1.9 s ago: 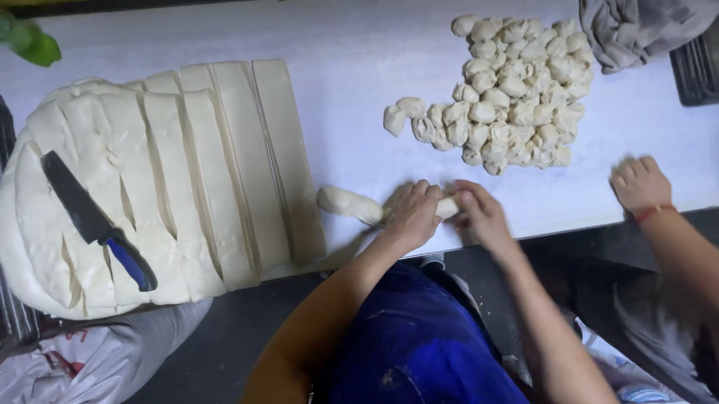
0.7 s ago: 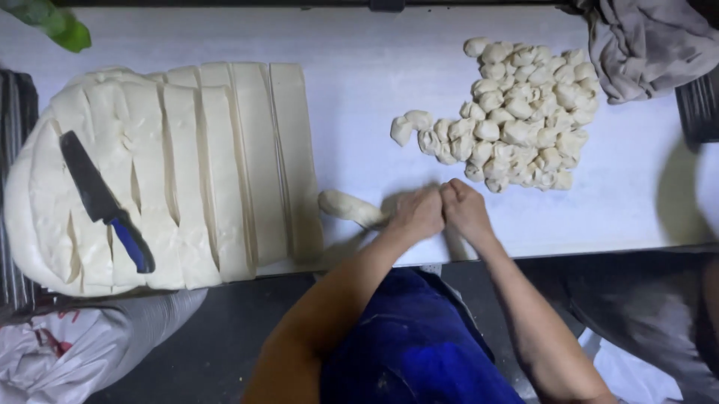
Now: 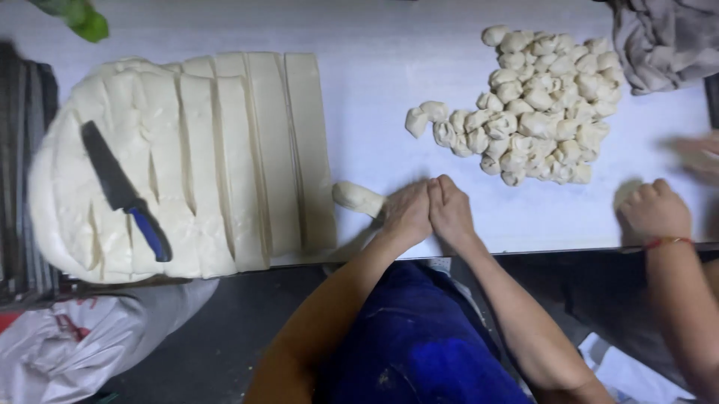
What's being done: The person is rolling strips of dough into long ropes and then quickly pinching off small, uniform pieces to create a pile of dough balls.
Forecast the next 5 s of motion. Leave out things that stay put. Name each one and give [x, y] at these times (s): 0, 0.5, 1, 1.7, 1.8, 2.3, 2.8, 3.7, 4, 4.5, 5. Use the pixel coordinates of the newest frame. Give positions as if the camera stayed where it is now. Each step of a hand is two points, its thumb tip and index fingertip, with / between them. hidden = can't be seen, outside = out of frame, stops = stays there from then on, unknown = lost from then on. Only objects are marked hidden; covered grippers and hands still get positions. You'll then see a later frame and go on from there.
short dough rope: [371, 203] [385, 195] [362, 200] [360, 188] [356, 192] [386, 201] [372, 178] [397, 187] [382, 168] [369, 201] [404, 186]
left hand: [430, 217]/[432, 195] [414, 212]/[410, 191] [423, 194]/[417, 188] [416, 191]/[413, 192] [415, 182]/[409, 179] [388, 211]/[385, 183] [403, 183]/[397, 176] [408, 191]/[402, 183] [393, 167]/[375, 159] [360, 210]/[358, 189] [403, 200]/[399, 187]
right hand: [436, 184]/[435, 198] [456, 178]/[454, 172] [431, 238]/[422, 239] [426, 195]/[423, 207] [419, 240]/[411, 245] [390, 181]/[389, 185] [398, 274]/[397, 262] [403, 168]/[406, 181] [384, 272]/[391, 247] [378, 204]/[375, 185] [403, 169]/[405, 181]

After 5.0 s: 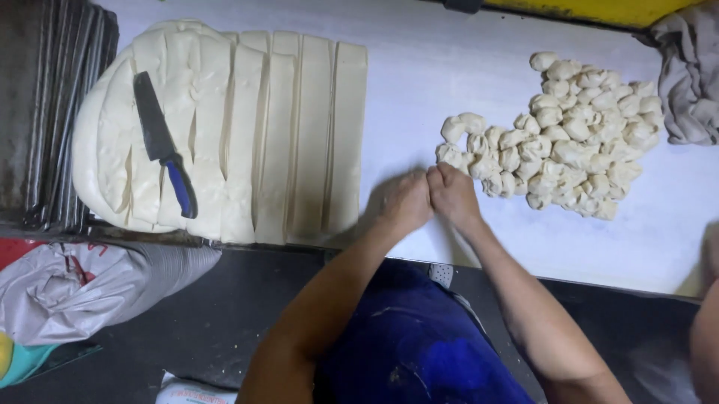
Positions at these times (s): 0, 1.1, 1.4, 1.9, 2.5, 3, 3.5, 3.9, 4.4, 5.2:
long dough strip: [347, 139] [347, 139] [347, 139] [347, 139] [347, 139] [347, 139] [347, 139] [343, 151] [314, 253] [438, 212]
left hand: [426, 200]/[424, 186] [372, 190]/[370, 168] [364, 183]/[378, 217] [423, 226]/[417, 240] [440, 165]/[445, 135] [448, 155]/[452, 159] [222, 121]/[228, 112] [266, 62]/[278, 57] [332, 201]/[348, 171] [395, 209]/[390, 181]
right hand: [430, 170]/[430, 182] [400, 174]/[394, 181] [379, 192]/[380, 190] [437, 192]/[451, 202] [475, 183]/[486, 157] [579, 117]/[597, 94] [273, 82]/[276, 76] [283, 93]/[295, 50] [260, 218]/[254, 206] [453, 228]/[457, 208]

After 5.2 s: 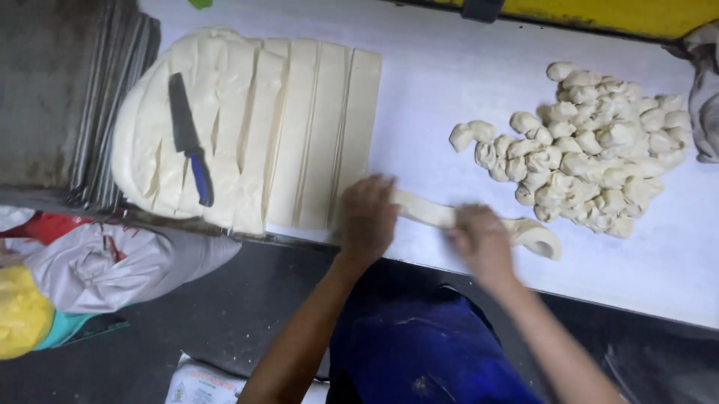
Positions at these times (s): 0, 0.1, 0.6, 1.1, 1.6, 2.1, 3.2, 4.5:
long dough strip: [444, 215] [472, 228] [476, 222] [451, 198] [399, 190] [393, 179] [386, 206] [387, 191]
left hand: [396, 207]/[392, 179] [414, 205]/[418, 181] [423, 189]/[410, 177] [489, 244]/[498, 195] [419, 225]/[412, 210] [411, 214]/[406, 192] [460, 233]/[463, 219] [440, 217]/[442, 195]
right hand: [454, 230]/[459, 211] [419, 229]/[425, 199] [419, 209]/[428, 186] [524, 247]/[543, 215] [429, 254]/[448, 213] [433, 193]/[439, 171] [477, 235]/[485, 221] [450, 190]/[447, 203]

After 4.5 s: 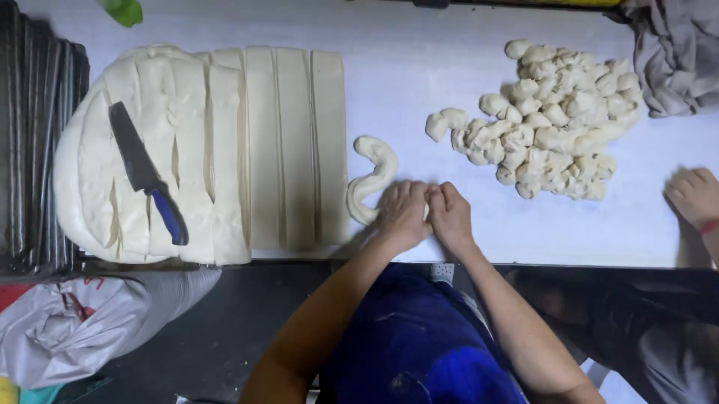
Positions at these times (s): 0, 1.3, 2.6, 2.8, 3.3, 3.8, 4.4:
long dough strip: [365, 191] [362, 189] [388, 201] [401, 209] [398, 200] [389, 185] [388, 196]
left hand: [429, 212]/[426, 188] [423, 206]/[417, 189] [387, 194]/[379, 210] [454, 244]/[444, 234] [455, 229]/[456, 206] [464, 211]/[464, 198] [449, 221]/[448, 212]
right hand: [432, 182]/[430, 194] [447, 207]/[450, 196] [428, 234]/[430, 218] [470, 233]/[485, 198] [471, 197]/[463, 207] [473, 240]/[473, 228] [456, 201]/[453, 212]

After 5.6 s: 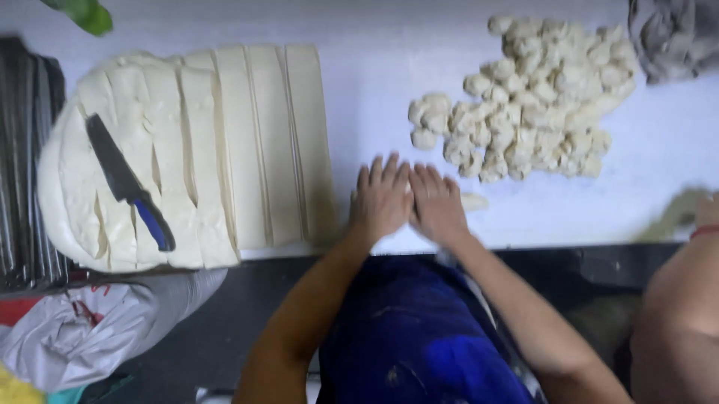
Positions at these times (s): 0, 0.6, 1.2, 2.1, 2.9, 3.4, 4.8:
long dough strip: [412, 200] [409, 217] [392, 205] [386, 210] [400, 196] [370, 204] [368, 211]
left hand: [411, 200]/[406, 169] [448, 223]/[445, 206] [452, 210]/[451, 204] [413, 217]/[410, 194] [400, 205]/[392, 190] [403, 197]/[402, 197] [358, 214]/[358, 193]
right hand: [409, 210]/[412, 177] [463, 223]/[467, 204] [464, 219]/[455, 222] [420, 185]/[418, 194] [443, 174]/[444, 156] [411, 221]/[410, 227] [381, 223]/[383, 196]

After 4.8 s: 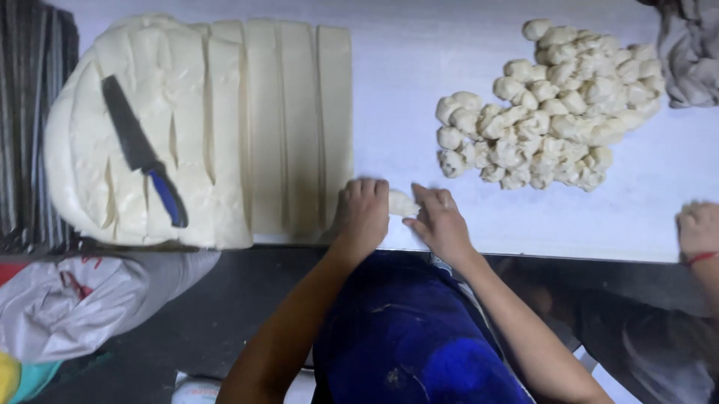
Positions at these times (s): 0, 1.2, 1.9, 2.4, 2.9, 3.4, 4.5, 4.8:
long dough strip: [399, 204] [422, 123] hidden hidden hidden hidden hidden hidden
long dough strip: [336, 126] [336, 126] [336, 126] [336, 126] [350, 127] [348, 152] [468, 212] [461, 200]
left hand: [387, 206]/[391, 184] [431, 122]/[424, 133] [477, 146]/[453, 153] [318, 163]/[325, 166] [294, 40]/[301, 26] [388, 70]/[384, 72] [401, 203]/[400, 174] [406, 136]/[401, 109]
right hand: [411, 219]/[416, 191] [425, 241]/[421, 216] [569, 106]/[584, 74] [339, 105]/[333, 99] [339, 44]/[334, 36] [357, 149]/[378, 118] [411, 230]/[415, 194] [406, 170]/[408, 150]

